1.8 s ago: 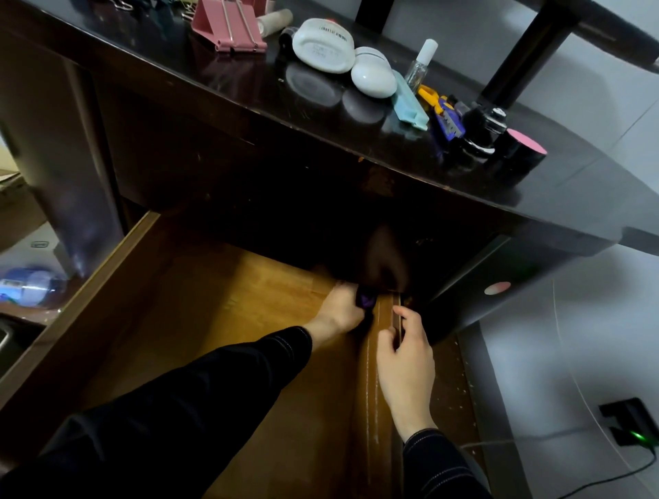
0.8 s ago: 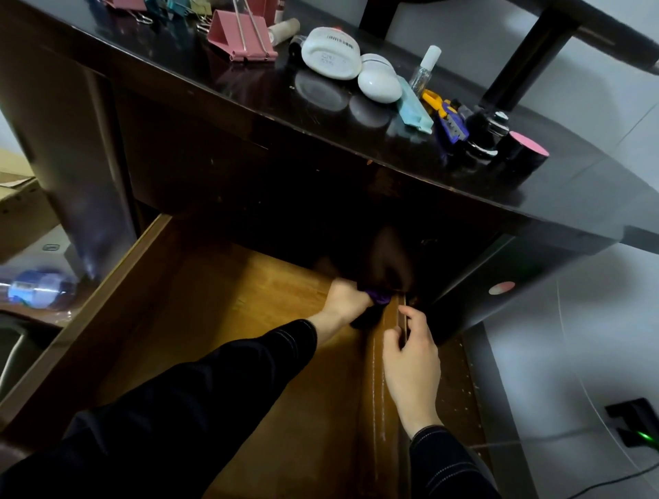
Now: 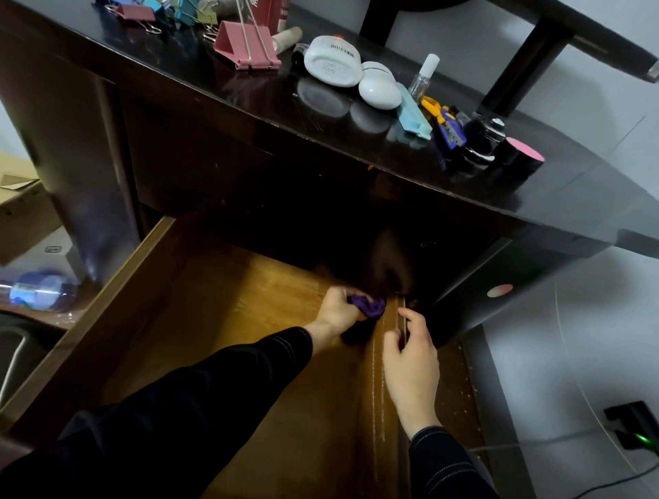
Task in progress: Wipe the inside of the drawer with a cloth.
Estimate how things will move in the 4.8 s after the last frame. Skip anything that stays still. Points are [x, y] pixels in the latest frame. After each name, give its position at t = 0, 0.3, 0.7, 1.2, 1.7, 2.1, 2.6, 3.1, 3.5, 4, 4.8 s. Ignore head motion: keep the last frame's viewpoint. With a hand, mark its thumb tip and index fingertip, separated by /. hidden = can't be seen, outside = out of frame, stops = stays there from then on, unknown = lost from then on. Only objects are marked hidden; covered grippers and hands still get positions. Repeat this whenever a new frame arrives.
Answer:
purple cloth: [367, 309] [367, 316] [369, 315] [364, 330] [367, 330] [365, 333] [367, 329] [376, 322] [375, 328] [382, 323] [378, 336]
left hand: [361, 313]/[369, 304] [358, 324]/[370, 315] [361, 322]/[372, 313] [353, 332]/[367, 329] [348, 331]/[369, 329] [351, 336]/[369, 332] [355, 338]/[372, 329] [365, 332]/[383, 321] [363, 340]/[380, 328] [378, 335]/[389, 323] [371, 346]/[383, 335]
right hand: [394, 330]/[399, 308] [393, 330]/[399, 309] [394, 331]/[398, 310] [394, 331]/[400, 310] [393, 330]/[398, 309] [407, 332]/[407, 313] [408, 333]/[400, 322] stops

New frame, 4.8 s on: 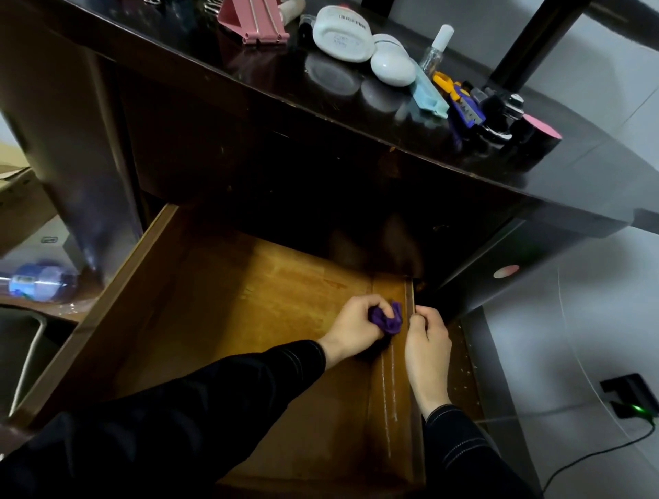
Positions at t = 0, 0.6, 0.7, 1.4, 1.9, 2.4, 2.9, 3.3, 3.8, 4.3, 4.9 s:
purple cloth: [386, 320] [391, 321] [383, 330] [389, 333] [389, 336] [389, 336] [380, 345] [385, 347] [382, 352] [379, 363] [389, 355]
left hand: [380, 329]/[392, 319] [390, 333]/[397, 321] [375, 342]/[386, 332] [389, 343]/[398, 330] [385, 345]/[394, 334] [382, 345]/[394, 335] [377, 355]/[387, 345] [379, 358]/[390, 347] [374, 364]/[386, 353] [376, 374]/[384, 362] [389, 369]/[398, 356]
right hand: [417, 316]/[409, 306] [422, 316]/[407, 306] [422, 317]/[407, 308] [421, 320]/[406, 311] [420, 320]/[406, 311] [423, 344]/[406, 341] [423, 343]/[406, 339] [423, 344]/[405, 341] [423, 345]/[405, 345] [423, 344]/[404, 346] [423, 343]/[406, 341]

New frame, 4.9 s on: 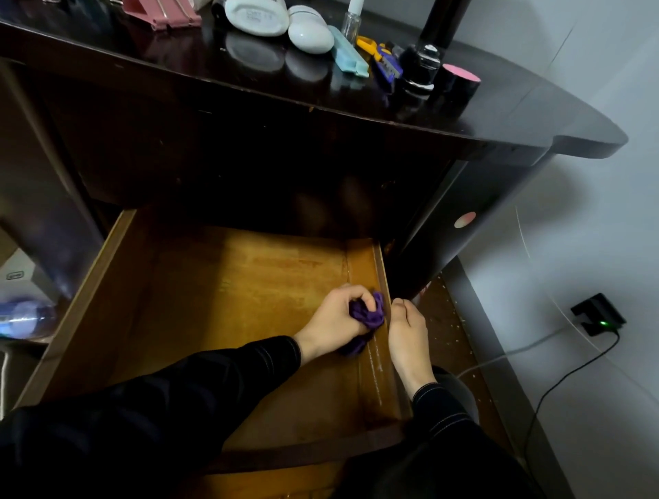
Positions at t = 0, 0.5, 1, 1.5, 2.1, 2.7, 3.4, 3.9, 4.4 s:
purple cloth: [367, 315] [367, 323] [369, 331] [365, 345] [363, 350] [367, 357] [372, 368] [373, 371] [369, 386]
left hand: [369, 327]/[374, 313] [369, 334]/[374, 321] [370, 342]/[376, 330] [364, 355]/[370, 343] [360, 359]/[369, 344] [367, 367]/[372, 350] [368, 383]/[377, 363] [371, 385]/[377, 370] [362, 398]/[370, 390]

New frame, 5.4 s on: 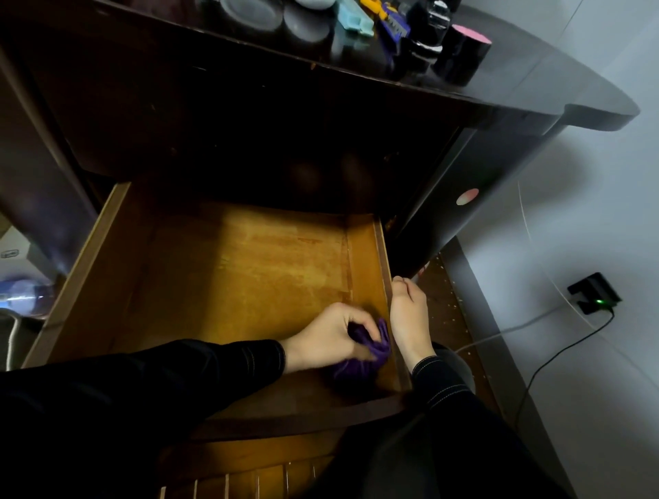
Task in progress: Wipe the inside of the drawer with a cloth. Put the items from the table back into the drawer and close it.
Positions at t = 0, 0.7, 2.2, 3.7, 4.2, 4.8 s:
purple cloth: [368, 353] [374, 361] [340, 324] [356, 238] [498, 106] [545, 55]
left hand: [377, 354]/[380, 341] [385, 372]/[389, 361] [346, 314]/[348, 313] [371, 211]/[370, 174] [419, 20]/[399, 46] [397, 13]/[389, 11]
right hand: [396, 276]/[383, 277] [397, 276]/[382, 278] [397, 275]/[386, 276] [366, 233]/[371, 180] [544, 59]/[557, 21] [502, 69]/[524, 47]

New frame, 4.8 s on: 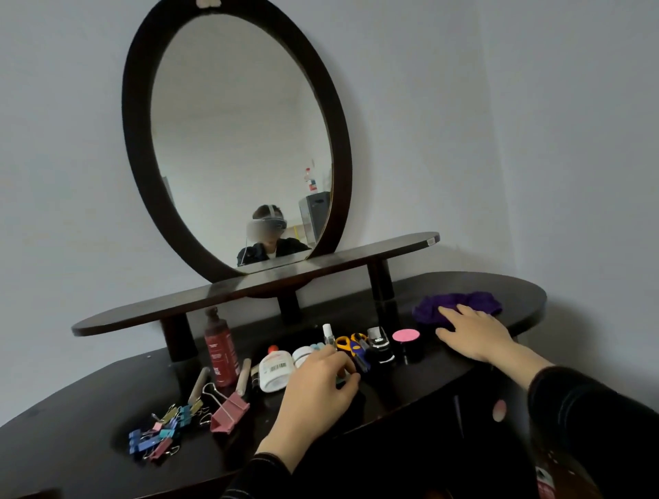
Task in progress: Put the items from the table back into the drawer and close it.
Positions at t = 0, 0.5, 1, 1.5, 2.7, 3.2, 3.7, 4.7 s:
light blue sealing clip: hidden hidden [336, 366] [328, 360] outside outside outside outside
mint green sealing clip: hidden hidden [332, 369] [324, 365] outside outside outside outside
left hand: [357, 371]/[353, 370] [349, 371]/[349, 358] [338, 386]/[330, 374] [292, 368]/[299, 361] outside outside outside outside
right hand: [438, 331]/[442, 308] [395, 353]/[375, 328] [370, 345]/[362, 339] [383, 360]/[376, 349] [415, 481]/outside outside outside outside

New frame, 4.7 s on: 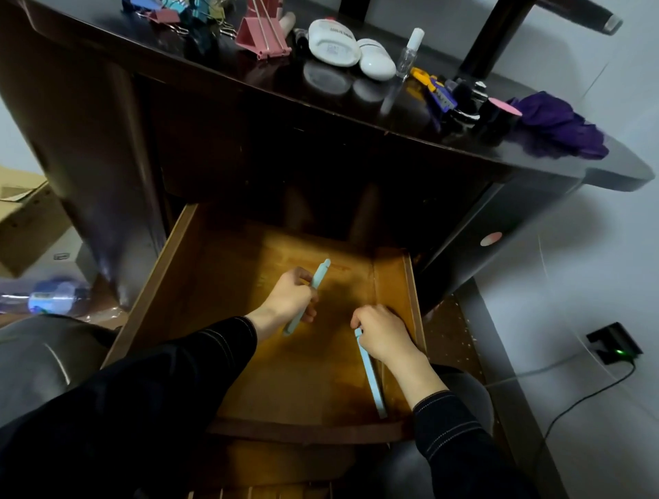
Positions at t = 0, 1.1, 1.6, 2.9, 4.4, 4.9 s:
light blue sealing clip: [370, 372] [366, 371] [380, 386] stops
mint green sealing clip: [309, 294] [313, 300] [314, 304] [338, 331] [374, 388] [374, 388]
left hand: [311, 295]/[312, 281] [314, 298]/[317, 284] [315, 301]/[319, 287] [342, 332]/[338, 320] [325, 323]/[329, 322] [305, 345]/[307, 309]
right hand: [368, 327]/[353, 319] [358, 330]/[349, 323] [367, 338]/[360, 333] [353, 293]/[350, 281] [373, 338]/[362, 335] [375, 336]/[364, 338]

